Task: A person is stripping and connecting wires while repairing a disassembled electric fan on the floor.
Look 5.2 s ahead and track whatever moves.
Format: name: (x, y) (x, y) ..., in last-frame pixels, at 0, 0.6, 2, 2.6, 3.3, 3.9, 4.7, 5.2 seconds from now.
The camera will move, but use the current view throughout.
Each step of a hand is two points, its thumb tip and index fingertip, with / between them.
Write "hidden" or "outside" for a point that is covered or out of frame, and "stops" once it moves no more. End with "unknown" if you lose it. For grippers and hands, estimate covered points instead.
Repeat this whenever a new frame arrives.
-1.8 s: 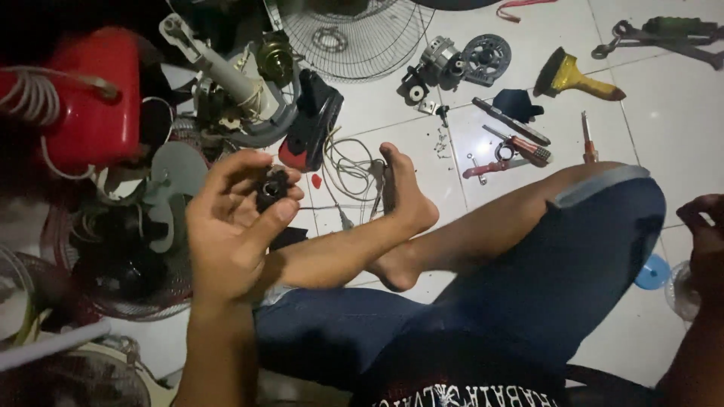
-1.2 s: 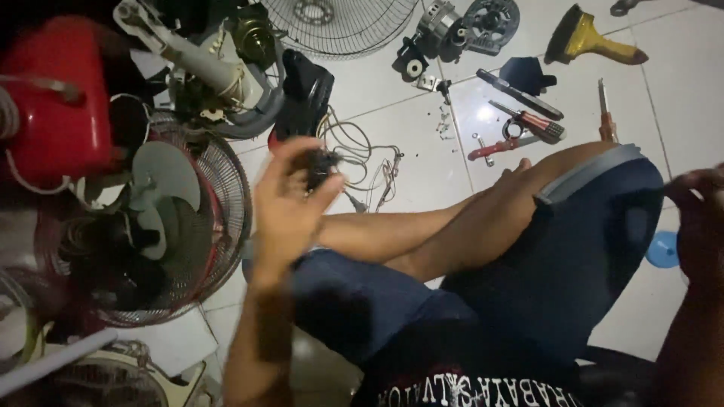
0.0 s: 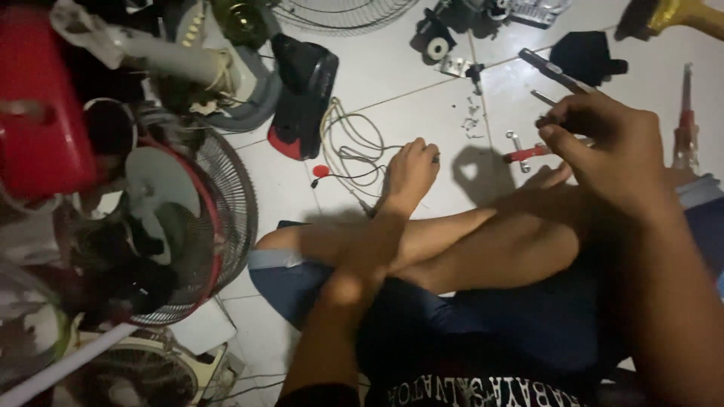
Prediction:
small black round connector with metal ring: (434, 159) (401, 161) (454, 174) stops
small black plastic part with copper contacts: (543, 122) (539, 119) hidden hidden hidden hidden (572, 123) (545, 156)
black and red flat device: (302, 98) (302, 98) (238, 82) (219, 89) (312, 76) (317, 99) stops
left hand: (431, 162)/(433, 156) (408, 175)/(401, 152) (276, 112)/(231, 97) (263, 112)/(216, 106) (337, 107)/(292, 81) (438, 159)/(427, 144) (464, 112)/(466, 113) (475, 171)/(477, 155)
right hand: (549, 136)/(551, 116) (540, 135)/(545, 118) (545, 145)/(546, 135) (539, 149)/(539, 147) (543, 149)/(546, 139) (554, 140)/(556, 121) (575, 132)/(579, 114) (557, 171)/(550, 151)

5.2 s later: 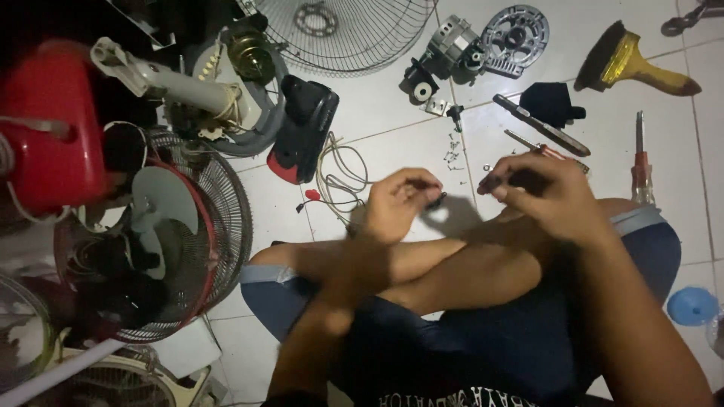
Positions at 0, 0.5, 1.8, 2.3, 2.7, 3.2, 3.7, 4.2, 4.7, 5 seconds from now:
small black plastic part with copper contacts: (489, 183) (459, 232) (467, 229) (478, 217) (474, 220) (471, 226) (461, 233) (466, 239) (466, 243) (466, 245)
left hand: (433, 196)/(434, 182) (455, 234)/(449, 225) (448, 230)/(444, 220) (459, 232)/(460, 225) (455, 228)/(453, 221) (449, 225)/(445, 218) (446, 233)/(444, 227) (453, 239)/(448, 233) (448, 237)/(450, 238) (453, 238)/(457, 241)
right hand: (500, 196)/(493, 179) (466, 242)/(458, 226) (474, 232)/(462, 218) (496, 209)/(467, 206) (489, 216)/(464, 210) (487, 224)/(465, 218) (475, 232)/(458, 224) (476, 241)/(458, 232) (480, 244)/(465, 239) (478, 246)/(463, 239)

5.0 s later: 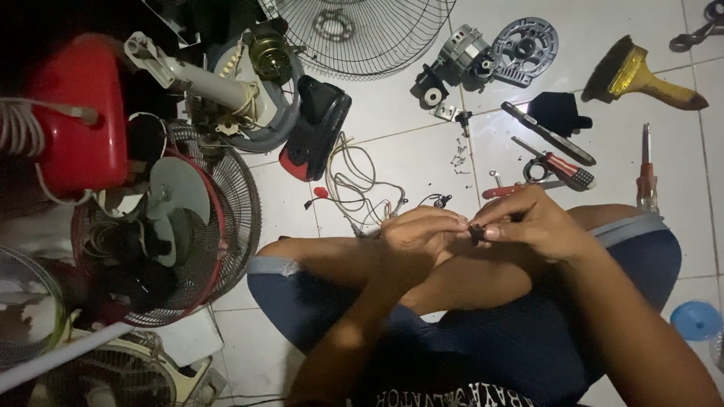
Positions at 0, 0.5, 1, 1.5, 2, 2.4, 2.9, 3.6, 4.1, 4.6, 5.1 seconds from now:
small black plastic part with copper contacts: (476, 234) (477, 229) (480, 235) (476, 230) (468, 216) (462, 208) (419, 201) (382, 214) (388, 220) (387, 231) (402, 256)
left hand: (464, 226)/(467, 228) (465, 228)/(469, 224) (471, 232)/(467, 228) (470, 231)/(466, 220) (465, 218)/(461, 205) (460, 215)/(454, 201) (426, 211)/(423, 193) (373, 207)/(387, 198) (383, 218)/(391, 206) (397, 241)/(393, 222) (408, 263)/(399, 245)
right hand: (487, 237)/(473, 230) (487, 227)/(471, 224) (491, 235)/(476, 231) (488, 232)/(473, 223) (479, 219)/(470, 204) (467, 215)/(464, 205) (425, 206)/(426, 204) (438, 192)/(428, 187) (428, 188)/(420, 187) (422, 213)/(425, 207) (421, 266)/(423, 255)

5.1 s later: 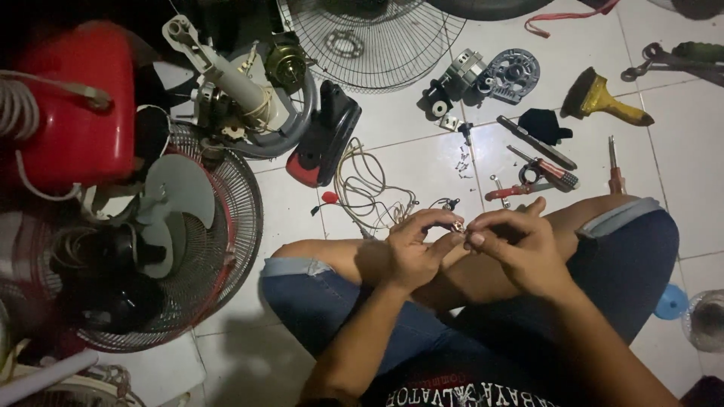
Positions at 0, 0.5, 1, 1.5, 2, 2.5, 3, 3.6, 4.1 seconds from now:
small black plastic part with copper contacts: (457, 227) (460, 232) (464, 235) (466, 239) (465, 238) (466, 239) (468, 236) (474, 241) (476, 241)
left hand: (464, 232)/(452, 218) (465, 238)/(455, 224) (468, 242)/(457, 228) (471, 245)/(461, 233) (471, 243)/(460, 234) (469, 245)/(461, 238) (473, 241)/(463, 235) (475, 245)/(469, 236) (473, 249)/(467, 235)
right hand: (469, 240)/(469, 230) (477, 243)/(477, 231) (479, 254)/(487, 237) (479, 249)/(490, 239) (478, 250)/(484, 239) stops

